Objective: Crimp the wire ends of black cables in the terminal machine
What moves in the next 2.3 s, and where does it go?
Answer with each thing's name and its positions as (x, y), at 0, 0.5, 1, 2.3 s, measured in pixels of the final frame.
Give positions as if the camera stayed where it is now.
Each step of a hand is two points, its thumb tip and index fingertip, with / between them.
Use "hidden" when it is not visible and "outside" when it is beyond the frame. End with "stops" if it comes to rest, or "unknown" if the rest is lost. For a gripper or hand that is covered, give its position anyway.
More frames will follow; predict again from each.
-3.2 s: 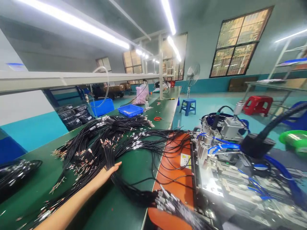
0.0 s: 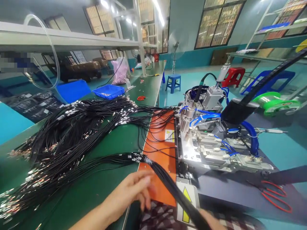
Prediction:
bundle of black cables: (142, 148) (140, 179) (138, 180) (139, 177)
left hand: (149, 176)/(153, 182) (159, 212)/(161, 177) (159, 209)/(164, 193) (142, 205)/(148, 191)

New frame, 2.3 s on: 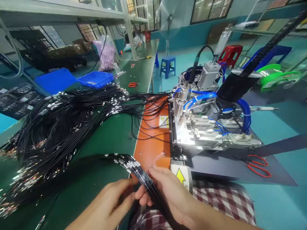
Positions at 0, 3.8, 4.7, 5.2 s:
bundle of black cables: (132, 166) (105, 114) (128, 124) (134, 126)
left hand: (135, 193)/(141, 178) (72, 90)/(70, 85) (146, 152)/(150, 152) (159, 171)/(157, 174)
right hand: (148, 166)/(140, 180) (122, 181)/(124, 175) (156, 196)/(150, 170) (190, 175)/(185, 171)

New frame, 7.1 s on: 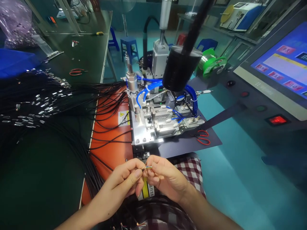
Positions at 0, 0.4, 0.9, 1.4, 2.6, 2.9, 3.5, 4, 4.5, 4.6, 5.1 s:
left hand: (145, 168)/(148, 179) (144, 168)/(147, 178) (143, 171)/(146, 166) (140, 158)/(141, 165) (148, 169)/(145, 168) (148, 169)/(145, 168) (151, 169)/(148, 173) (148, 165)/(146, 169) (150, 169)/(147, 172) (150, 169)/(147, 172) (148, 167)/(146, 172)
right hand: (152, 163)/(151, 170) (152, 163)/(151, 169) (148, 165)/(148, 171) (144, 168)/(143, 174) (148, 165)/(151, 171) (150, 166)/(150, 170) (152, 162)/(150, 169) (150, 165)/(152, 171) (152, 164)/(153, 170) (153, 166)/(153, 171) (152, 171)/(152, 171)

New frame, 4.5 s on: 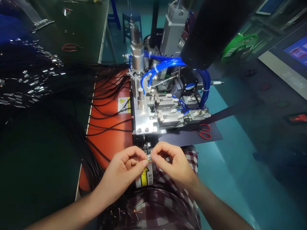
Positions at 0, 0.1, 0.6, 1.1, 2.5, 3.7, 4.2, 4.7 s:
right hand: (153, 155)/(154, 161) (153, 157)/(153, 162) (152, 162)/(152, 162) (153, 162)/(151, 160) (154, 158)/(156, 163) (155, 158)/(156, 164) (154, 158)/(155, 163) (150, 160)/(150, 161)

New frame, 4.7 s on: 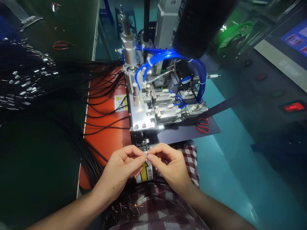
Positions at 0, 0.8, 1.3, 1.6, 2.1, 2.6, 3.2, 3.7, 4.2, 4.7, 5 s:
single black cable: (144, 156) (148, 148) (145, 140) (146, 140) stops
left hand: (148, 156)/(145, 161) (146, 150)/(147, 153) (135, 147)/(146, 141) stops
right hand: (148, 156)/(148, 157) (153, 147)/(155, 152) (150, 138)/(152, 143) stops

